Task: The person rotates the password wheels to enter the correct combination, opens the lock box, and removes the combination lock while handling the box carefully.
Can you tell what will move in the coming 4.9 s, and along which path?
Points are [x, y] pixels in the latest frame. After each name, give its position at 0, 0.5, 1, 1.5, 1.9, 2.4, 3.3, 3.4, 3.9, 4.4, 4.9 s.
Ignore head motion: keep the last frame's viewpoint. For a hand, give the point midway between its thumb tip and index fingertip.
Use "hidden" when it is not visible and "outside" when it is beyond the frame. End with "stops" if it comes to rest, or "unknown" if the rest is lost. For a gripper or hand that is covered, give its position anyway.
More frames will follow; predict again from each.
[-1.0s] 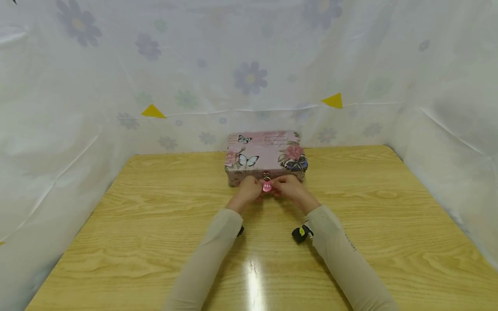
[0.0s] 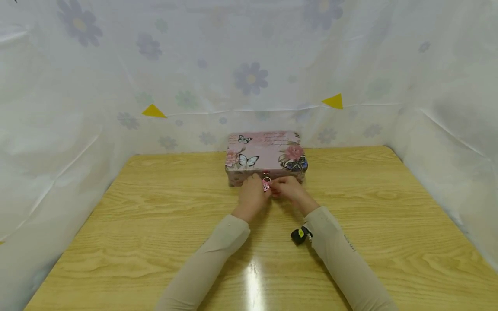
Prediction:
right hand: [271, 184] [271, 185] [271, 183] [272, 182] [273, 182] [273, 181] [274, 182] [275, 182] [276, 182] [279, 182] [282, 182]

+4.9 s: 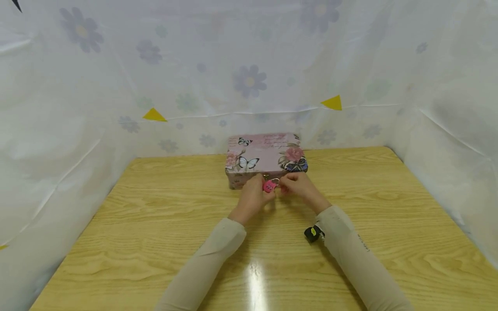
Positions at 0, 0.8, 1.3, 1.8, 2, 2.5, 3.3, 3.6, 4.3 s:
pink combination padlock: [270, 186] [271, 187] [269, 186] [268, 187] [266, 189] [255, 194] [233, 191] [226, 192] [216, 195]
left hand: [271, 191] [272, 192] [272, 190] [270, 191] [270, 194] [256, 196] [235, 197] [225, 195] [217, 199]
right hand: [282, 184] [282, 185] [278, 184] [275, 189] [274, 189] [262, 193] [238, 193] [228, 193] [220, 196]

